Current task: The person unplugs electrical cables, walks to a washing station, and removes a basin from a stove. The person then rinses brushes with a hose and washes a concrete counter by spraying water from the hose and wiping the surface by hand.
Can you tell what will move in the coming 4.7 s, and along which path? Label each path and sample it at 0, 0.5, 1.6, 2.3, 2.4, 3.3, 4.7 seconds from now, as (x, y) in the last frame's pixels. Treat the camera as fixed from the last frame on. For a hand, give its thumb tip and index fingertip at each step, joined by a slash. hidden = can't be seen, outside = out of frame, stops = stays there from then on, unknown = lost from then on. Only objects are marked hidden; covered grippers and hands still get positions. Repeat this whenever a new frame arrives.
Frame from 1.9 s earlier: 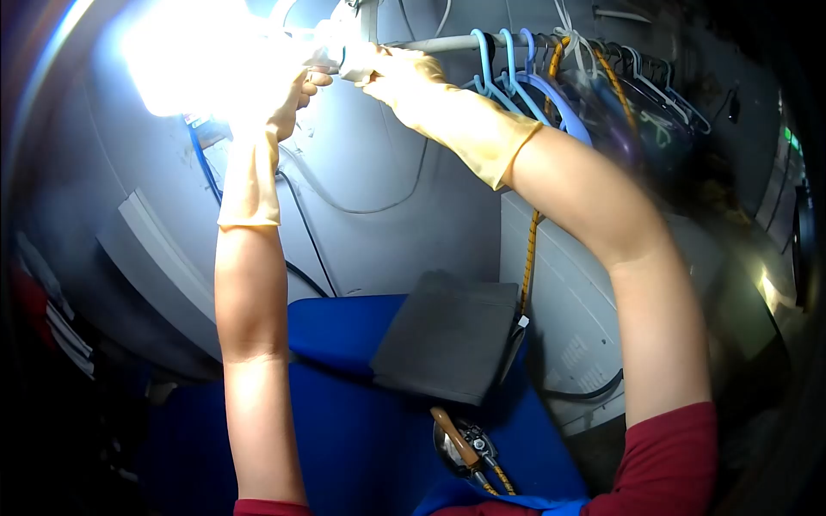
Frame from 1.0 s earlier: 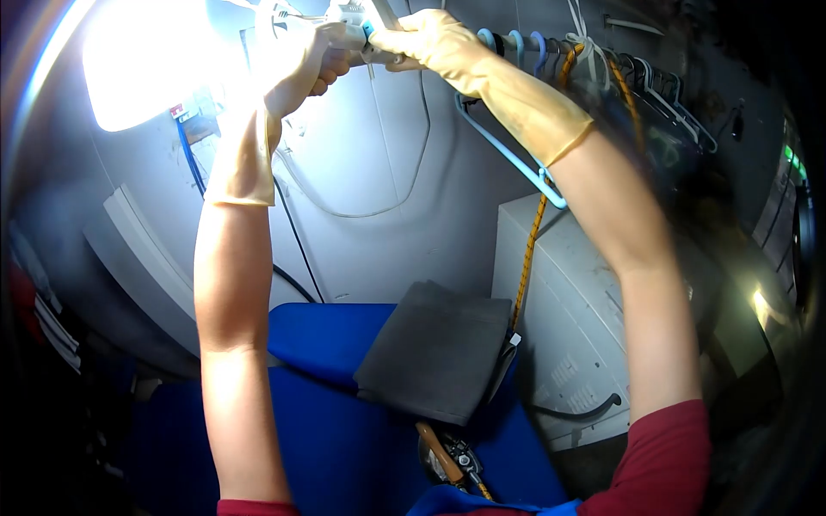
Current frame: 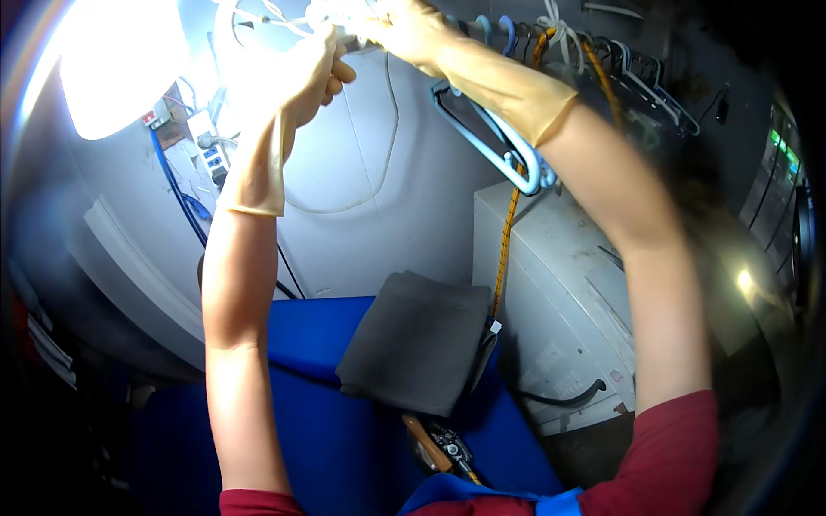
left hand: (335, 24)/(338, 56) (379, 382)/(388, 354) unknown
right hand: (347, 26)/(364, 36) (522, 472)/(506, 443) unknown

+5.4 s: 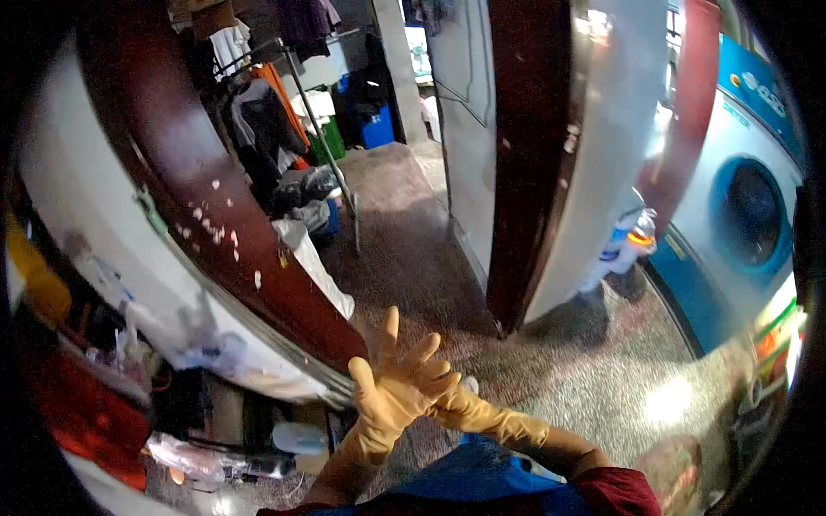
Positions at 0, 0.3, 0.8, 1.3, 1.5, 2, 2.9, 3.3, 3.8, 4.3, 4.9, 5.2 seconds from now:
left hand: (340, 359)/(391, 314) (364, 219)/(375, 175) (341, 113)/(329, 100) (365, 100)/(364, 94) (356, 128)/(355, 129) (402, 93)/(404, 93) (453, 84)/(453, 87) (491, 67)/(493, 68) (498, 68)/(498, 68) (498, 62)/(496, 62) (500, 51)/(498, 54) (499, 48)/(496, 51)
right hand: (424, 412)/(409, 397) (378, 283)/(363, 271) (350, 166)/(347, 179) (366, 127)/(364, 123) (378, 116)/(381, 112) (464, 142)/(463, 141) (498, 97)/(500, 100) (528, 111)/(529, 113) (545, 86)/(546, 89) (516, 45)/(515, 45) (493, 33)/(495, 30) (491, 29)/(495, 26)

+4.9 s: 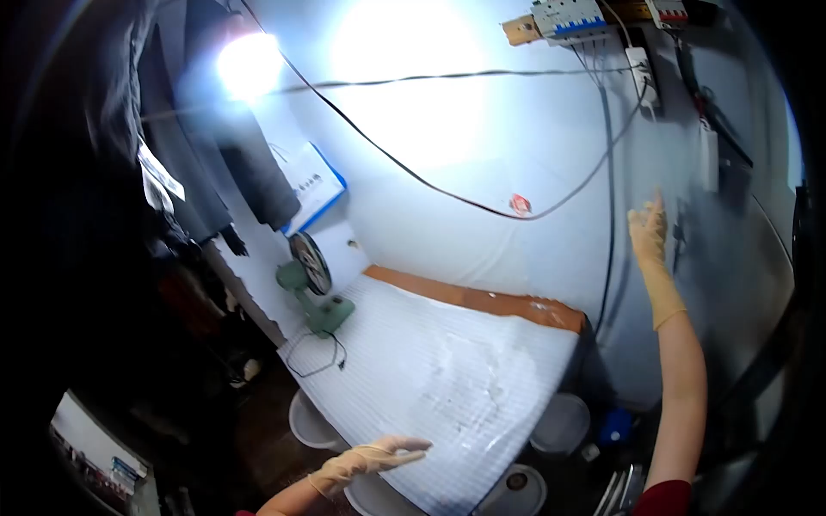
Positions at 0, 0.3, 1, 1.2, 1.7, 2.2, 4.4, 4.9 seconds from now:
left hand: (423, 455)/(428, 445) (453, 430)/(458, 420) (575, 344)/(593, 331) (613, 263)/(629, 243) (637, 49)/(662, 44) (641, 64)/(645, 63) (636, 55)/(632, 55) (633, 55)/(630, 55)
right hand: (633, 214)/(656, 185) (642, 176)/(668, 156) (655, 140)/(668, 126) (648, 109)/(663, 95) (623, 77)/(647, 78) (630, 66)/(646, 71) (632, 68)/(641, 70) (631, 67)/(637, 67)

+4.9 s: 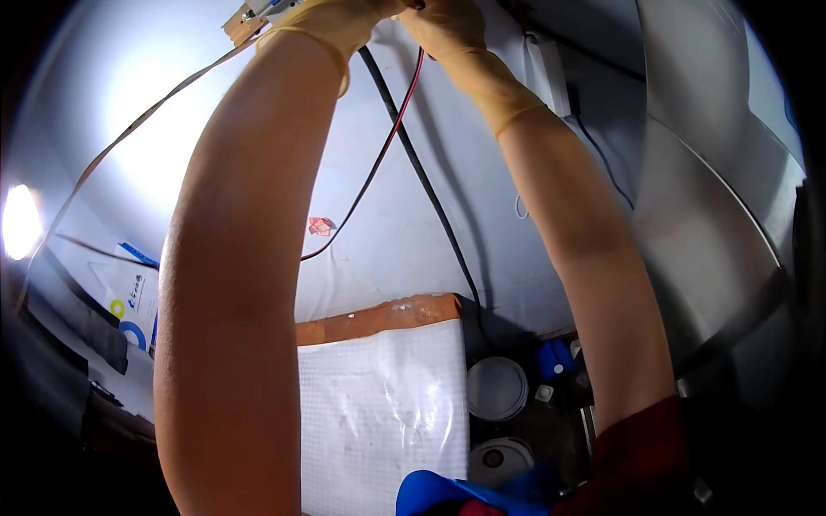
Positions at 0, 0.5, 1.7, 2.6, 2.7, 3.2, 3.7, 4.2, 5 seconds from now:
plug with red and black cord: (419, 15) (451, 70) hidden hidden hidden hidden hidden hidden hidden
right hand: outside (432, 65)/(458, 54) (374, 458)/(340, 408) unknown

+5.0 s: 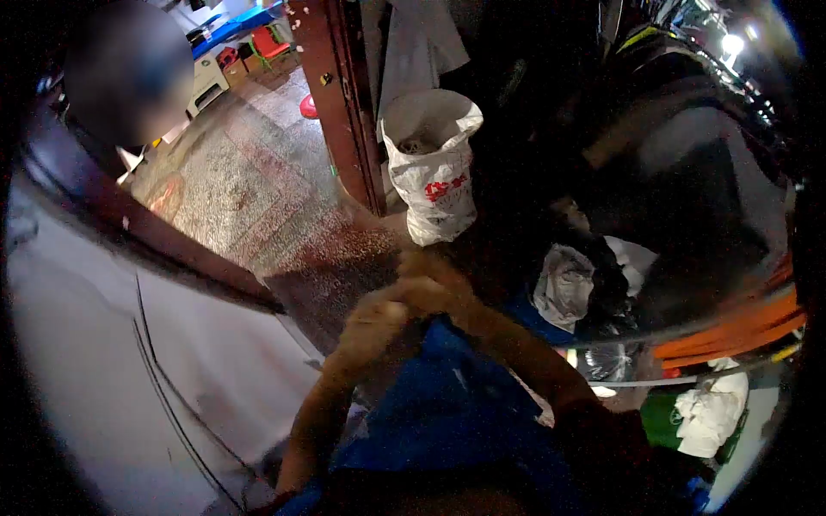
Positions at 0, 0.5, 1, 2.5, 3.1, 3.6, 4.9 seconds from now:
left hand: (434, 319)/(438, 312) (197, 153)/(202, 126) (164, 85)/(179, 84) (105, 228)/(106, 239) (93, 266)/(98, 270) (65, 289)/(66, 293) (44, 357)/(46, 362)
right hand: (421, 282)/(405, 259) (236, 185)/(223, 187) (185, 149)/(178, 158) (93, 185)/(94, 190) (82, 229)/(85, 230) (60, 257)/(61, 259) (41, 342)/(41, 342)

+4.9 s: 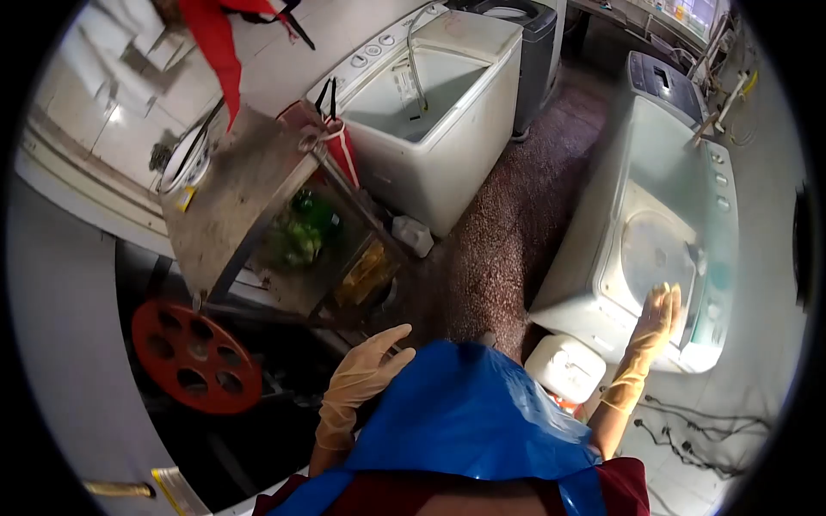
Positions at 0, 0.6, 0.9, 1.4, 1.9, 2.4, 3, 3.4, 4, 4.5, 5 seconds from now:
left hand: (404, 354)/(398, 328) (446, 113)/(440, 113) (491, 62)/(488, 57) (493, 19)/(484, 21) (433, 14)/(425, 18) (416, 22)/(416, 22) (429, 15)/(425, 15) (441, 12)/(437, 14) (515, 1)/(511, 4) outside outside
right hand: (667, 298)/(671, 288) (597, 118)/(602, 115) (607, 95)/(612, 97) (600, 40)/(600, 41) (614, 52)/(615, 55) (594, 38)/(595, 41) (594, 41)/(595, 45) (582, 34)/(582, 40) (617, 28)/(617, 31) (624, 18)/(624, 21) (644, 27)/(644, 30)

